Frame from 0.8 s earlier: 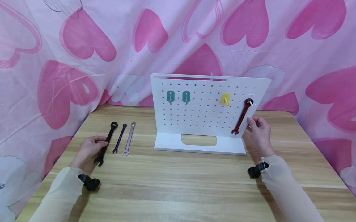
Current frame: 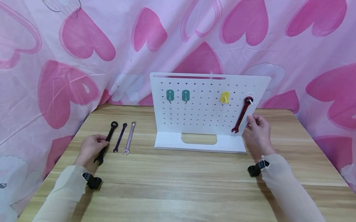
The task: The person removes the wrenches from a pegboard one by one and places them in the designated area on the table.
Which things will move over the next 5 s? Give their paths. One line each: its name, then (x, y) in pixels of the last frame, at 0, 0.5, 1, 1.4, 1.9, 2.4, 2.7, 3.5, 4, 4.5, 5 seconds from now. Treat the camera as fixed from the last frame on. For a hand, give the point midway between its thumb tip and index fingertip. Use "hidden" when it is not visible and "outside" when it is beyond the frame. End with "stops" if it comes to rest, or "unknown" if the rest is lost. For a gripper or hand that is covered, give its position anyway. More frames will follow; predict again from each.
left hand: (105, 143) (105, 144) (105, 144) (105, 144) (107, 137) (146, 129) (186, 131) (230, 124) (239, 121) (242, 121) (245, 122)

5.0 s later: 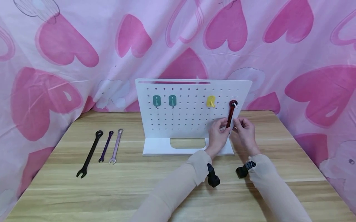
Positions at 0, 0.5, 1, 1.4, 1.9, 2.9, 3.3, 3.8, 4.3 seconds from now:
red combination wrench: (230, 118) (231, 119) (232, 119) (231, 120) (229, 121) (232, 125) (232, 126) (233, 128) (234, 130)
left hand: (231, 124) (231, 124) (233, 124) (232, 124) (231, 125) (233, 129) (234, 131) (235, 133) (236, 134)

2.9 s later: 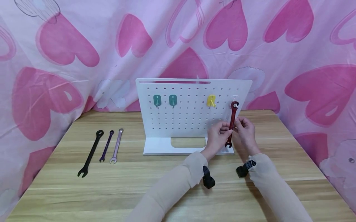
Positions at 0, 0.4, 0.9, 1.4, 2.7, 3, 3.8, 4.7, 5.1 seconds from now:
red combination wrench: (232, 124) (232, 125) (233, 127) (234, 129) (236, 130) (234, 131) (215, 140) (180, 148) (165, 150)
left hand: (234, 128) (234, 130) (235, 132) (236, 134) (238, 134) (236, 135) (216, 145) (181, 151) (165, 154)

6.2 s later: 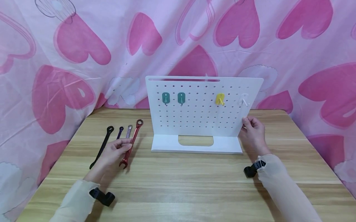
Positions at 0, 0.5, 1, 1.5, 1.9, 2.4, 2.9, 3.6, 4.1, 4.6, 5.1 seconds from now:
red combination wrench: (132, 143) (120, 141) (107, 142) (96, 143) (92, 145) (91, 146) stops
left hand: (130, 144) (118, 142) (107, 142) (97, 145) (90, 144) (89, 146) (89, 147) (89, 149) stops

